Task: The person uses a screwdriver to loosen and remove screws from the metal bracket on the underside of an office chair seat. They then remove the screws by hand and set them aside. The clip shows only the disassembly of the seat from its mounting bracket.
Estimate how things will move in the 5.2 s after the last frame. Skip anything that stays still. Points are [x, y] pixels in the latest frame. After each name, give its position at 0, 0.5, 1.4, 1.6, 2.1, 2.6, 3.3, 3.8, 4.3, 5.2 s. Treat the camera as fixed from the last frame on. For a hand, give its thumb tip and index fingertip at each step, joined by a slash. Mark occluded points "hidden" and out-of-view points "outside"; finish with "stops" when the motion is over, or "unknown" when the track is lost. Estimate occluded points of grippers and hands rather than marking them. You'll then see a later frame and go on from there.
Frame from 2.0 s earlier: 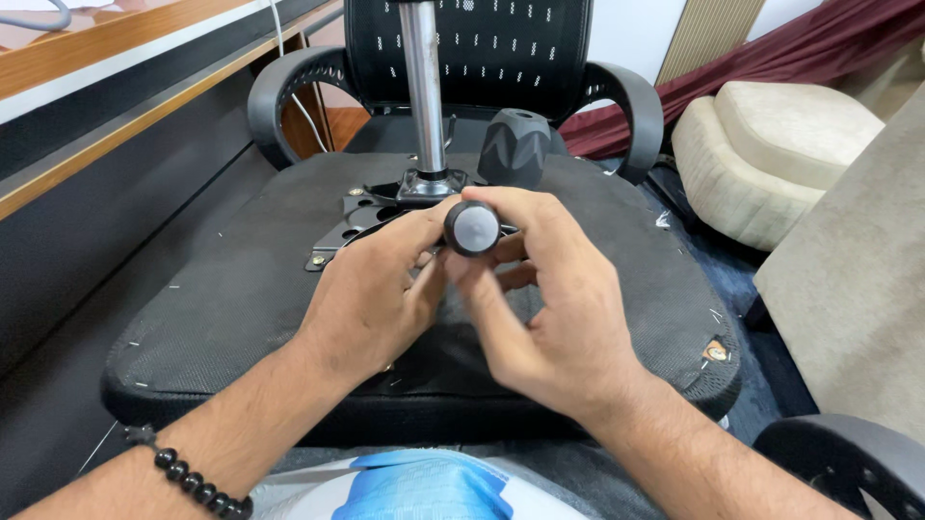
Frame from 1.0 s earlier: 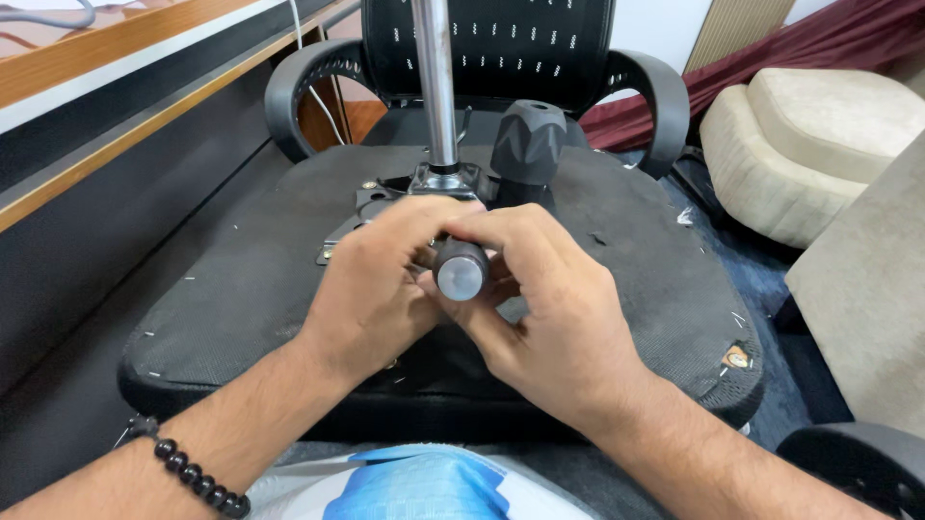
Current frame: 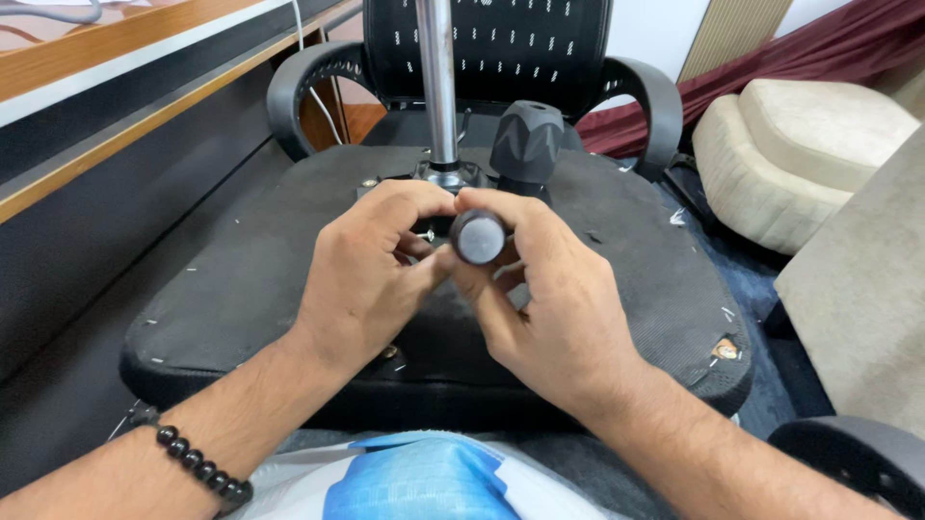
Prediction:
black screwdriver with silver end cap: [478, 237] [465, 257] [450, 248] [445, 261] [452, 253] [448, 254] [455, 257] [447, 247] [447, 244] [455, 243]
left hand: [461, 252]/[455, 206] [462, 263]/[462, 215] [470, 262]/[459, 251] [471, 263]/[474, 214] [466, 249]/[463, 197] [477, 258]/[474, 228] [478, 264]/[464, 201] [473, 251]/[470, 209] [469, 253]/[460, 220] [455, 250]/[458, 211]
right hand: [456, 265]/[470, 198] [432, 274]/[456, 208] [446, 280]/[449, 203] [438, 274]/[458, 214] [436, 269]/[467, 203] [433, 272]/[453, 209] [428, 279]/[471, 222] [437, 275]/[451, 206] [446, 282]/[453, 204] [446, 266]/[463, 198]

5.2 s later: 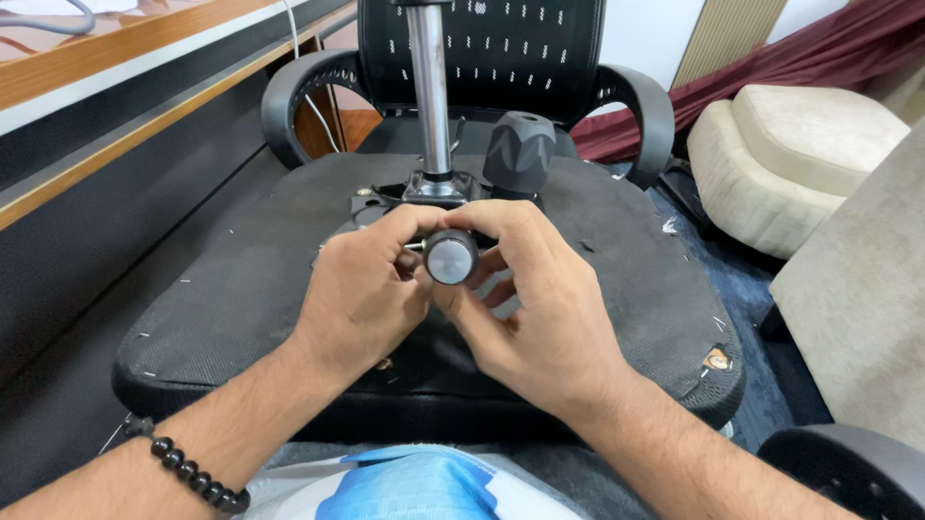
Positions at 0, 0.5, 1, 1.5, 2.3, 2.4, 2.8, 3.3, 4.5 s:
black screwdriver with silver end cap: [449, 257] [454, 262] [443, 273] [450, 273] [471, 270] [472, 269] [466, 270] [458, 274] [460, 290]
left hand: [450, 263]/[452, 224] [447, 269]/[455, 221] [465, 265]/[451, 232] [463, 281]/[450, 234] [453, 271]/[450, 219] [449, 272]/[454, 214] [441, 270]/[451, 210] [462, 277]/[451, 214] [460, 291]/[465, 205]
right hand: [440, 280]/[456, 213] [435, 284]/[461, 224] [435, 295]/[454, 223] [424, 301]/[441, 221] [433, 280]/[473, 218] [429, 278]/[472, 218] [437, 277]/[454, 213] [431, 290]/[445, 223] [424, 304]/[453, 243]

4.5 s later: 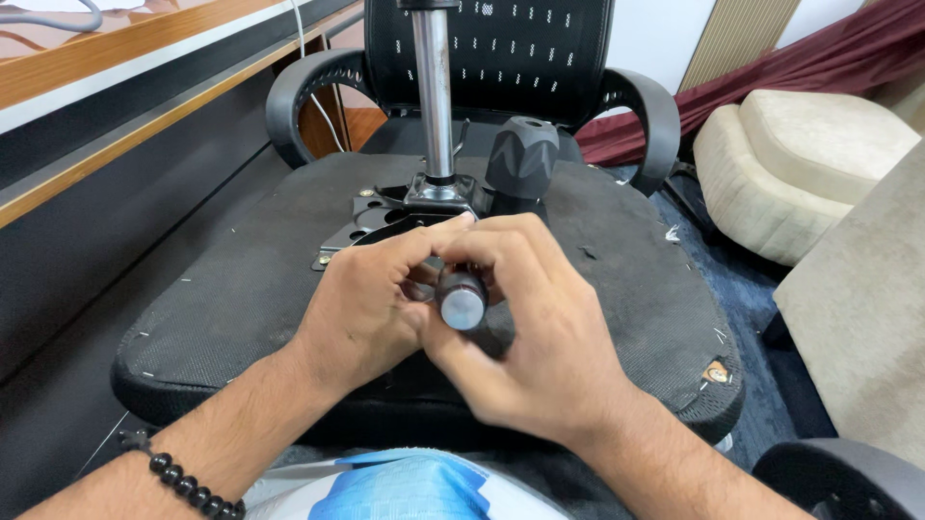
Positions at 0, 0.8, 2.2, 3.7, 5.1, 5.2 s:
black screwdriver with silver end cap: [461, 300] [443, 298] [465, 274] [443, 273] [471, 278] [472, 282]
left hand: [461, 301]/[468, 214] [473, 291]/[456, 223] [462, 285]/[458, 231] [471, 292]/[458, 228] stops
right hand: [425, 315]/[454, 255] [427, 306]/[458, 246] [441, 289]/[479, 241] [440, 305]/[455, 233] [431, 287]/[460, 230] [435, 295]/[464, 232]

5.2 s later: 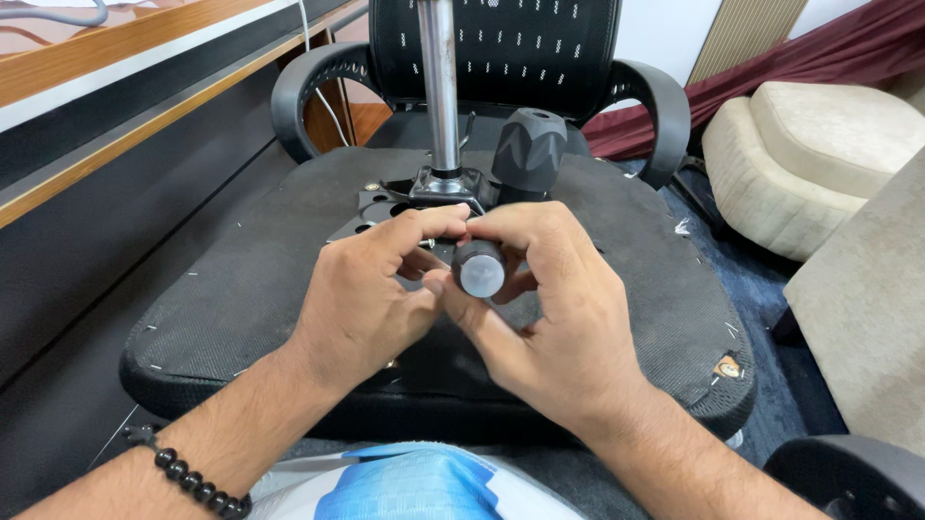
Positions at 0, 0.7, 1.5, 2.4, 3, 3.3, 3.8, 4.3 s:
black screwdriver with silver end cap: [478, 270] [468, 291] [469, 282] [473, 267] [463, 274] [471, 268] [461, 273] [470, 264]
left hand: [463, 275]/[465, 211] [467, 296]/[477, 223] [477, 289]/[463, 231] [457, 277]/[467, 211] [475, 286]/[468, 223] [474, 279]/[461, 215] [483, 283]/[461, 224] [479, 283]/[459, 224]
right hand: [441, 283]/[470, 219] [429, 301]/[444, 242] [443, 308]/[451, 234] [435, 282]/[473, 214] [449, 305]/[445, 223] [446, 285]/[472, 222] [439, 284]/[461, 219] [450, 280]/[469, 219]

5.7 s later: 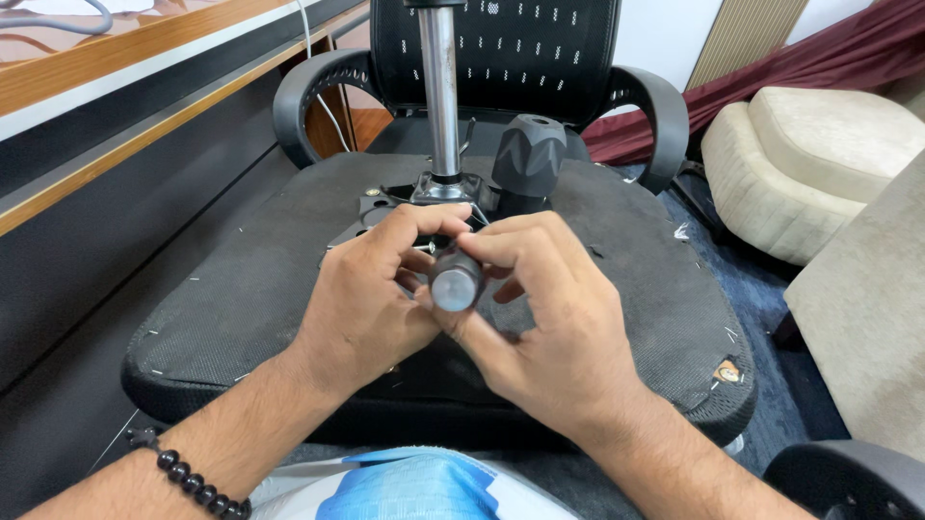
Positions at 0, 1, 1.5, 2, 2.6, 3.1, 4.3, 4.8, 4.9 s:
black screwdriver with silver end cap: [457, 283] [466, 274] [483, 266] [468, 268] [465, 262] [465, 248] stops
right hand: [442, 293]/[464, 236] [446, 285]/[478, 230] [447, 275]/[491, 231] [442, 282]/[478, 226] [457, 294]/[462, 216] [454, 279]/[471, 191] [464, 296]/[470, 216] [461, 291]/[474, 212] [461, 289]/[474, 213]

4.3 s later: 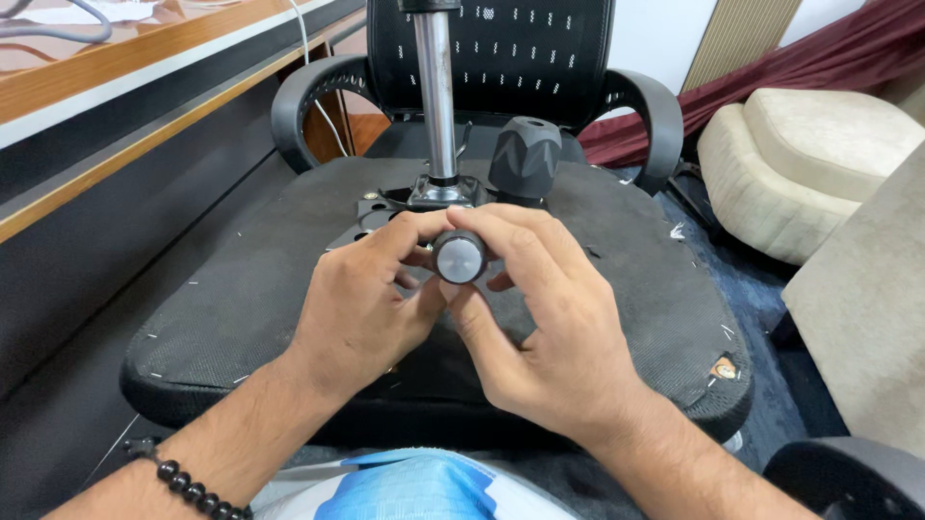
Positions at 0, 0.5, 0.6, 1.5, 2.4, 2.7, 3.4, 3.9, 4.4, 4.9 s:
black screwdriver with silver end cap: [460, 257] [459, 252] [456, 252] [450, 246] [454, 259] [473, 262] [469, 257] [475, 264] [457, 278] [443, 265]
right hand: [457, 294]/[461, 213] [454, 289]/[465, 209] [454, 286]/[465, 211] [452, 282]/[463, 212] [442, 285]/[455, 216] [447, 280]/[465, 209] [450, 288]/[461, 219] [439, 285]/[468, 219] [429, 294]/[473, 236] [441, 293]/[444, 225]

